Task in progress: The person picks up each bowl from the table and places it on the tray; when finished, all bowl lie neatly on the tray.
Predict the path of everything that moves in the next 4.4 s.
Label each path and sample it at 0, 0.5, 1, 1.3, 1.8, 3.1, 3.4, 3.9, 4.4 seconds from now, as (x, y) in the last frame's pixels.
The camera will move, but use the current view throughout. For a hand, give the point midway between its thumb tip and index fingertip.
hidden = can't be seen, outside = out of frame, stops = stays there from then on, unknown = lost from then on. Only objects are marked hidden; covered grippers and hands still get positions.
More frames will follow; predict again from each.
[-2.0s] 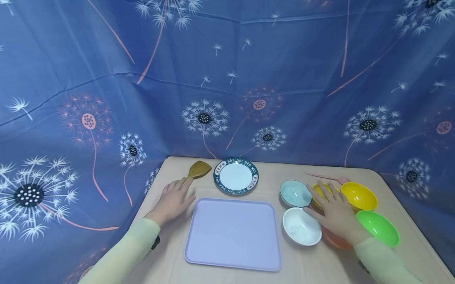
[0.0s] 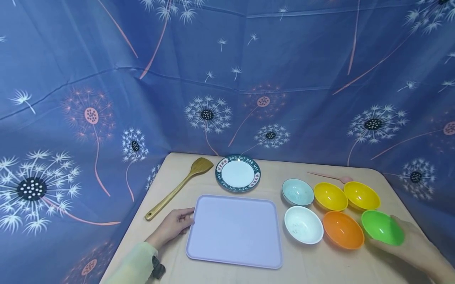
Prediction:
green bowl: (382, 228) (370, 215) (318, 197) (284, 195) (246, 197) (206, 199) stops
right hand: (383, 230) (367, 214) (321, 196) (290, 194) (250, 197) (210, 199) (216, 197) (260, 187) (326, 178)

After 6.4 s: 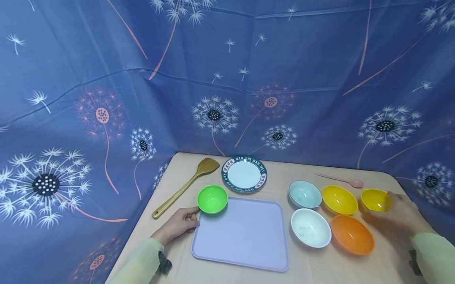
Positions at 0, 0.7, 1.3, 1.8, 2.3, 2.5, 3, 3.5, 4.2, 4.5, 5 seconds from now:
yellow bowl: (378, 201) (371, 196) (314, 192) (273, 202) (240, 220) (228, 227) (212, 236) (203, 241) stops
right hand: (387, 203) (379, 195) (319, 193) (275, 203) (242, 221) (228, 231) (211, 239) (202, 244) (212, 235) (247, 222) (322, 219)

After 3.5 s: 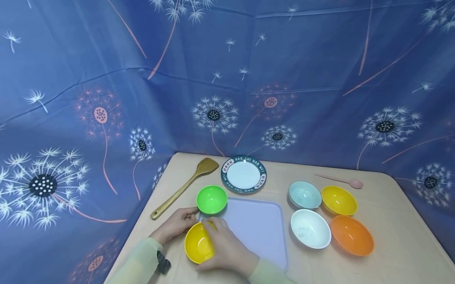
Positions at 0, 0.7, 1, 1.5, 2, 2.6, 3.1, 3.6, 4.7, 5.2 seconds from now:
orange bowl: (352, 235) (352, 235) (352, 235) (352, 235) (353, 236) (351, 236) (354, 235) (354, 225) (269, 200) (248, 203)
right hand: (202, 245) (212, 236) (247, 223) (322, 220) (355, 234) (355, 236) (359, 237) (360, 223) (274, 200) (251, 205)

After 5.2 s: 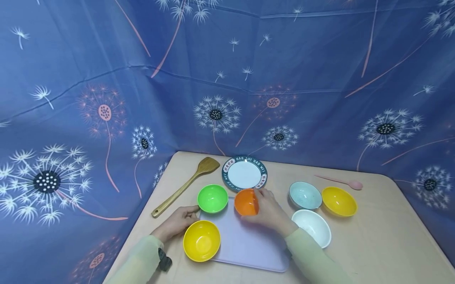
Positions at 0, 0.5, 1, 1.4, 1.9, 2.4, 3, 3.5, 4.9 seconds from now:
yellow bowl: (339, 202) (339, 202) (339, 202) (339, 202) (339, 202) (339, 200) (338, 200) (344, 199) (265, 218)
right hand: (252, 204) (246, 204) (249, 202) (284, 189) (334, 194) (346, 200) (342, 202) (349, 200) (268, 219)

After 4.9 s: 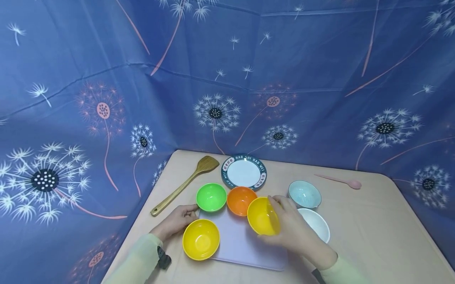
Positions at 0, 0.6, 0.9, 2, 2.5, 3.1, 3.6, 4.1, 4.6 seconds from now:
yellow bowl: (264, 217) (243, 240) (239, 243) stops
white bowl: (311, 226) (311, 226) (311, 226) (311, 226) (309, 227) (309, 227) (307, 225) (281, 239) (277, 249)
right hand: (268, 218) (243, 243) (239, 248) (265, 231) (311, 224) (311, 227) (309, 226) (282, 238) (277, 249)

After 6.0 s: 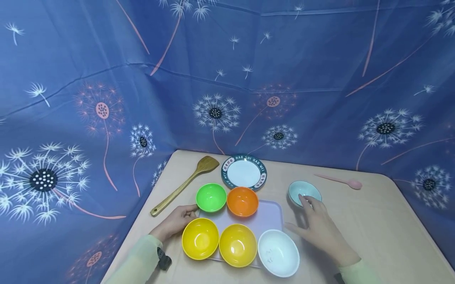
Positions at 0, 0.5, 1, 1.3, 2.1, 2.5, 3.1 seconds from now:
light blue bowl: (305, 195) (305, 196) (304, 195) (304, 195) (295, 195) (281, 199) (274, 205)
right hand: (298, 211) (311, 197) (311, 196) (310, 196) (303, 196) (287, 199) (279, 206)

